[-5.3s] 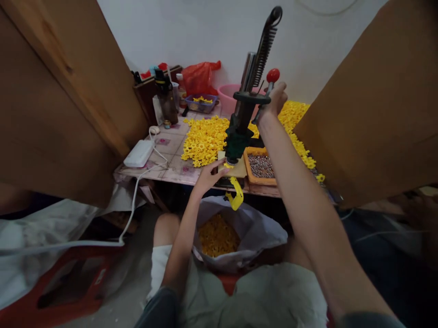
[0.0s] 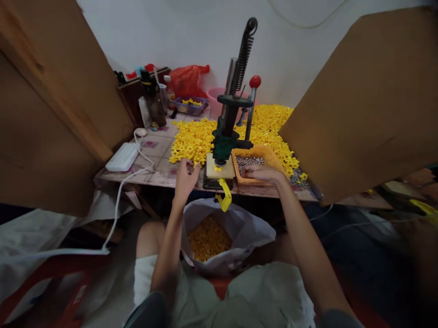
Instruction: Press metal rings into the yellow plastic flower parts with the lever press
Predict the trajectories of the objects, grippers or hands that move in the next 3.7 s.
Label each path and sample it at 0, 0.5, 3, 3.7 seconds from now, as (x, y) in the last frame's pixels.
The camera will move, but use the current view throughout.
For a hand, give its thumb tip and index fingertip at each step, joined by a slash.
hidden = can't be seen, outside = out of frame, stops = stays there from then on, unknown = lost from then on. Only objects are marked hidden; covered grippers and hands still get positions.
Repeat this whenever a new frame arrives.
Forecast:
yellow plastic flower: (194, 164) (211, 164) (218, 169) (211, 195)
yellow plastic flower: hidden hidden (202, 159) (213, 169)
left hand: (199, 164)/(195, 162) (211, 167)/(210, 161) (206, 161)/(203, 155) (214, 171)/(216, 165)

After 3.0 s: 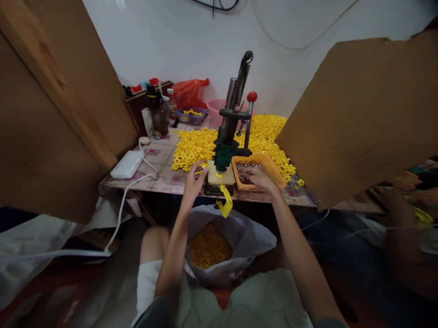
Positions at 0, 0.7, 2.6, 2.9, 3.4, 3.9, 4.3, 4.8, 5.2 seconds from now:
press lever with red knob: (249, 122) (249, 122) (249, 122) (249, 122) (249, 122) (249, 122) (249, 122) (251, 122) (268, 127)
yellow plastic flower: (219, 176) (212, 201) hidden hidden hidden hidden hidden hidden hidden
yellow plastic flower: (204, 167) (214, 176) (219, 175) (219, 175) (220, 177) (205, 231) hidden hidden hidden
yellow plastic flower: hidden hidden (196, 168) (209, 169) (213, 170) (217, 176) stops
left hand: (207, 168)/(204, 163) (216, 178)/(216, 172) (197, 170)/(198, 166) (209, 169)/(212, 165) (214, 174)/(215, 168) (218, 180)/(218, 176) (218, 179)/(218, 176) (219, 179)/(214, 165) (220, 181)/(213, 162)
right hand: (243, 175)/(243, 178) (225, 179)/(225, 182) (244, 180)/(244, 182) (247, 172)/(248, 171) (226, 176)/(224, 177) (221, 179)/(217, 177) (226, 175)/(221, 175) (250, 94)/(247, 101) (279, 122)/(264, 125)

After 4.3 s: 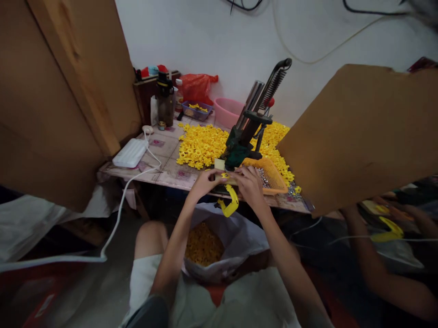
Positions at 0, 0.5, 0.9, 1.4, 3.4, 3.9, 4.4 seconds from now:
press lever with red knob: (264, 127) (263, 127) (283, 135) (263, 126) (281, 122) (264, 127) (264, 127)
yellow plastic flower: (224, 175) (225, 174) (226, 175) (223, 195) hidden hidden hidden
left hand: (225, 179)/(224, 175) (226, 179)/(221, 165) (227, 180)/(220, 161) (208, 170)/(207, 166) (224, 180)/(219, 164) (202, 174)/(198, 162) (202, 164)/(197, 163)
right hand: (236, 175)/(229, 175) (266, 99)/(263, 106) (296, 132)/(280, 132) (252, 166)/(247, 166) (308, 110)/(273, 115) (246, 174)/(243, 176) unknown

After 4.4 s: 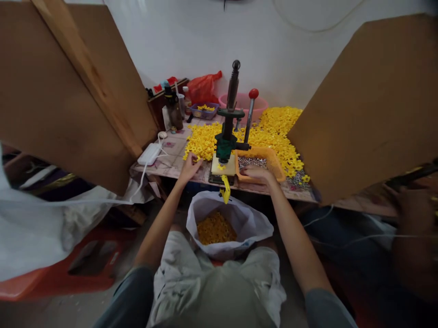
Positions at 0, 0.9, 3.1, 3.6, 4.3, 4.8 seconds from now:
press lever with red knob: (250, 118) (250, 118) (250, 118) (250, 118) (250, 118) (256, 129)
yellow plastic flower: (222, 168) (218, 179) hidden hidden hidden hidden
yellow plastic flower: (196, 159) (218, 165) (221, 167) (223, 169) hidden hidden
yellow plastic flower: hidden hidden (206, 154) (217, 161) (222, 165) (222, 166)
left hand: (203, 159)/(199, 158) (220, 170)/(218, 166) (207, 153)/(207, 152) (220, 165)/(218, 160) (223, 171)/(219, 166) (207, 155)/(208, 157)

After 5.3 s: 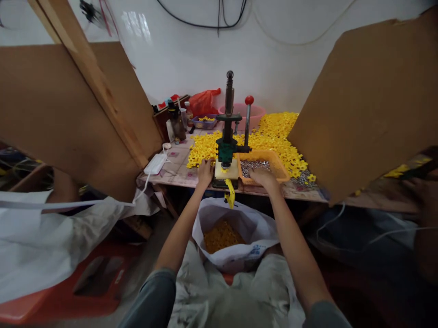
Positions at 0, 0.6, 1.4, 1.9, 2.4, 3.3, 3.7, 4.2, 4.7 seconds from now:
yellow plastic flower: hidden (212, 161) (222, 173) (225, 170) (224, 170) (223, 170) (223, 170) (223, 170) (228, 175)
yellow plastic flower: hidden hidden hidden hidden hidden hidden hidden (208, 162) (221, 167)
left hand: (215, 165)/(215, 162) (215, 162)/(212, 159) (223, 176)/(223, 171) (224, 172)/(222, 169) (221, 169)/(219, 165) (207, 168)/(204, 163) (205, 170)/(203, 167) (216, 161)/(211, 157) (223, 171)/(222, 167)
right hand: (247, 169)/(249, 173) (244, 167)/(248, 173) (224, 173)/(223, 174) (254, 102)/(243, 110) unknown

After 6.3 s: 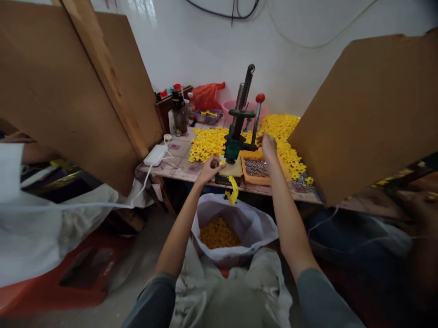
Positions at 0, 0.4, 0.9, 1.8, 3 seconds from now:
press lever with red knob: (257, 120) (257, 120) (257, 120) (257, 120) (261, 112)
left hand: (225, 165)/(220, 164) (226, 167)/(220, 164) (229, 171)/(223, 167) (229, 175)/(226, 170) (229, 169)/(225, 165)

